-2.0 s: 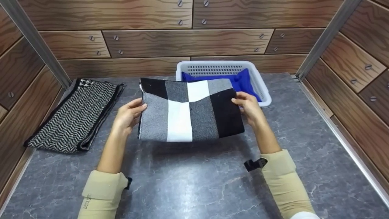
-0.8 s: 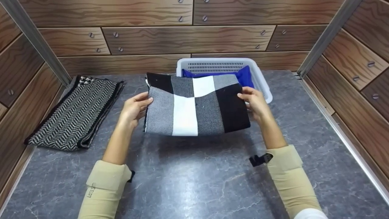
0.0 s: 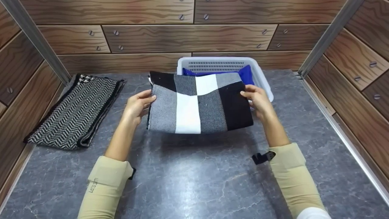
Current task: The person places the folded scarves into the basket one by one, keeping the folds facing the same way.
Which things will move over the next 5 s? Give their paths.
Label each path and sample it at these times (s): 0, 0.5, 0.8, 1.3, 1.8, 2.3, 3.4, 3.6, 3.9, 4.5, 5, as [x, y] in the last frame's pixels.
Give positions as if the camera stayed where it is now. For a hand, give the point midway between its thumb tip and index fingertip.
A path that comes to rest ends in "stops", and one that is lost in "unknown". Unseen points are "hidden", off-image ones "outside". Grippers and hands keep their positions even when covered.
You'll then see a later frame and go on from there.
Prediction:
black, gray and white checked scarf: [198, 102] [200, 101] [201, 101] [203, 99] [204, 98] [205, 96] [207, 94] [207, 93] [209, 92] [210, 91] [212, 90]
left hand: [162, 98] [164, 97] [165, 96] [167, 94] [168, 93] [169, 92] [172, 89] [173, 88] [174, 87] [176, 87] [178, 85]
right hand: [244, 95] [247, 94] [248, 93] [249, 92] [251, 91] [252, 89] [252, 86] [253, 86] [254, 84] [255, 84] [257, 83]

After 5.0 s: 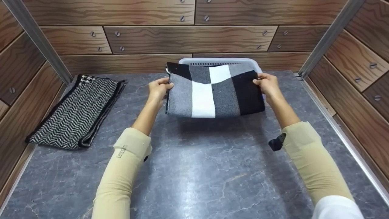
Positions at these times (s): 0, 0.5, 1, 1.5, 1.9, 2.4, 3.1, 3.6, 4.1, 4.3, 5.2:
black, gray and white checked scarf: [213, 90] [215, 88] [217, 88] [217, 88] [218, 87] [218, 85] [220, 83] [221, 83] [222, 82] [222, 81] [223, 79]
left hand: [179, 86] [182, 83] [183, 83] [184, 83] [185, 82] [186, 81] [188, 78] [189, 77] [191, 76] stops
right hand: [257, 84] [260, 82] [261, 82] [261, 82] [261, 81] [262, 80] [264, 78] [264, 77] [265, 76] [265, 75] [266, 72]

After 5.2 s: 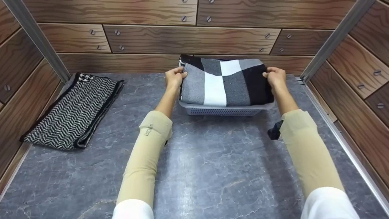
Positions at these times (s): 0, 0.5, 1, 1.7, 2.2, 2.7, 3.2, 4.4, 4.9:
black, gray and white checked scarf: [224, 82] [224, 80] [225, 81] [223, 84] [222, 86] [222, 88] stops
left hand: [191, 75] [193, 74] [192, 76] [194, 79] [196, 81] [195, 86] [198, 91] [200, 87] [201, 97]
right hand: [268, 76] [268, 75] [269, 77] [266, 80] [263, 82] [261, 82] [260, 87] [259, 94] [258, 99]

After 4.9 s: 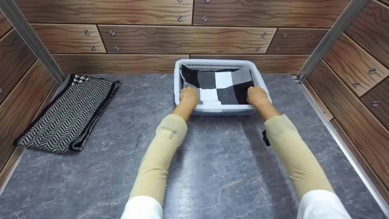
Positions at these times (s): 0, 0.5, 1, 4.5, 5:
black and white herringbone scarf: [70, 113] [70, 113] [70, 113] [99, 117] [104, 115]
left hand: [198, 97] [196, 94] [181, 96] unknown
right hand: [255, 99] [259, 97] [243, 94] [141, 135] [149, 129]

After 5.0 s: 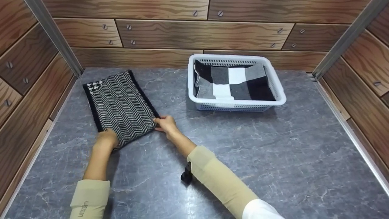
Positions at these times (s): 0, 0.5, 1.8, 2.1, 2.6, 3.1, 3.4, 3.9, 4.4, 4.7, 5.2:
black and white herringbone scarf: [120, 108] [127, 105] [132, 109] [133, 109] [134, 110] [136, 112] stops
right hand: [161, 122] [162, 124] [157, 138] [160, 137] [165, 136] [171, 135] [176, 135] [180, 134] [181, 134] [184, 128] [184, 133]

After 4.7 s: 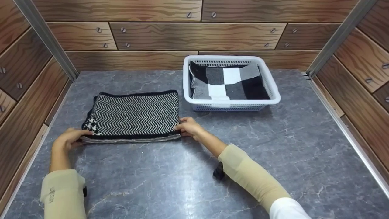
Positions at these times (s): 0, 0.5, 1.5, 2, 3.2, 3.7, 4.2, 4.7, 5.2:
black and white herringbone scarf: [135, 116] [135, 116] [135, 116] [135, 117] [136, 119] [136, 120] [132, 118] [129, 118] [125, 117]
left hand: [100, 135] [101, 135] [95, 132] [98, 126] unknown
right hand: [182, 127] [182, 132] [184, 129] [182, 122] [184, 116] [185, 115] [183, 112] [181, 111] [180, 110]

